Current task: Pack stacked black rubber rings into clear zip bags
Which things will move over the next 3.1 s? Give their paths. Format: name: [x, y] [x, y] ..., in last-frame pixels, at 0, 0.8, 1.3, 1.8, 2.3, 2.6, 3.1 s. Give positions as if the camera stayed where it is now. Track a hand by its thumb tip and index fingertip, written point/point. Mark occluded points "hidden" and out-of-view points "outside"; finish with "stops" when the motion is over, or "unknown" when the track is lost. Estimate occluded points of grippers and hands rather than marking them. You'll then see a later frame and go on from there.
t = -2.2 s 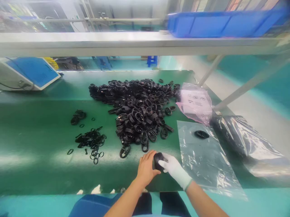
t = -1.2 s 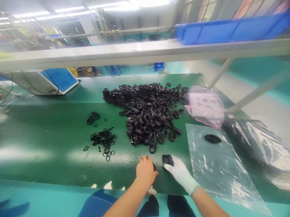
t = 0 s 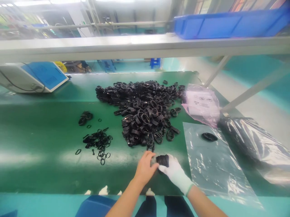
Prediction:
black oval ring: [150, 145] [155, 163] hidden hidden hidden hidden hidden
black oval ring: hidden [149, 143] [149, 138] [146, 164] hidden hidden hidden
left hand: [156, 164]/[157, 154] [156, 174]/[156, 177] [153, 147]/[152, 137] [143, 176]/[148, 156] [152, 177]/[150, 156] [153, 179]/[151, 155] [152, 176]/[152, 155]

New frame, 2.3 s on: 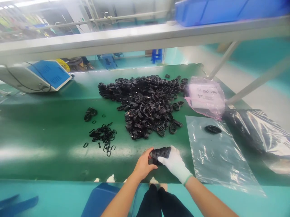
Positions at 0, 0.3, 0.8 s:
right hand: [161, 158]/[171, 147] [158, 158]/[173, 146] [167, 145]/[169, 146]

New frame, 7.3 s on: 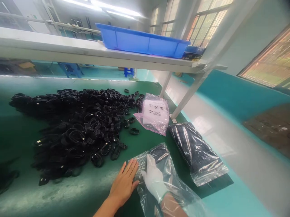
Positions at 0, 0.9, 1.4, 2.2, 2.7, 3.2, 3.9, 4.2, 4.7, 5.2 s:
clear zip bag: [169, 183] [163, 182] [162, 181] [163, 182] [163, 185] stops
stack of black rings: hidden hidden hidden hidden hidden hidden [115, 186] [123, 185] [119, 189] [103, 194]
black oval ring: hidden hidden hidden hidden hidden hidden [83, 188] [81, 197] [81, 197] [89, 197]
left hand: [138, 181]/[140, 164] [135, 163]/[139, 154] [152, 148]/[151, 145] [142, 153]/[144, 148] [129, 165]/[132, 156] [110, 164]/[113, 158] [76, 207]/[91, 195] [116, 199]/[123, 183] [98, 205]/[108, 181] outside/[94, 182]
right hand: [146, 172]/[145, 156] [150, 178]/[148, 169] [156, 171]/[156, 155] [161, 190]/[161, 176] unknown

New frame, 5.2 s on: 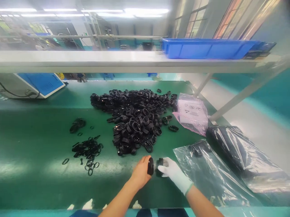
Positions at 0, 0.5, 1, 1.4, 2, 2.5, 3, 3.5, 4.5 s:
stack of black rings: [160, 167] [157, 166] [158, 166] [158, 165] [155, 166] [155, 166] [153, 166] stops
black oval ring: [148, 146] [148, 146] [147, 144] [150, 165] hidden hidden hidden hidden hidden
black oval ring: hidden hidden hidden hidden hidden [125, 163] [125, 163] [134, 166] hidden
left hand: [148, 177]/[151, 157] [157, 178]/[155, 157] [153, 150]/[147, 140] [150, 175]/[149, 155] [148, 170]/[147, 156] [145, 174]/[145, 176] [149, 181]/[149, 180] [134, 171]/[134, 163] [148, 183]/[148, 159]
right hand: [160, 168]/[160, 162] [160, 164]/[158, 159] [157, 167]/[157, 161] [158, 167]/[157, 161] [155, 167]/[157, 162] [155, 167]/[157, 162] [152, 168]/[159, 163] stops

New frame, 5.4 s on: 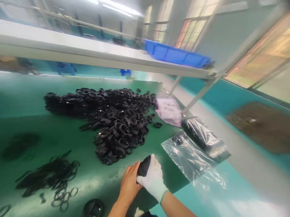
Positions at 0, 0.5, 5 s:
stack of black rings: [144, 168] [146, 162] [174, 140]
left hand: [139, 183]/[140, 162] [143, 175]/[142, 157] [177, 150]/[177, 154]
right hand: [143, 178]/[154, 156] [145, 171]/[155, 153] [170, 148]/[175, 141]

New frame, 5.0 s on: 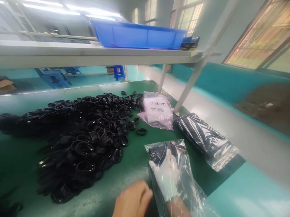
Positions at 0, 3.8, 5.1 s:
clear zip bag: [176, 180] [184, 174] [181, 171]
stack of black rings: [159, 155] [165, 151] [165, 151]
left hand: [152, 177]/[154, 183] [150, 170]/[151, 173] outside
right hand: [151, 170]/[160, 155] [169, 164]/[165, 158] unknown

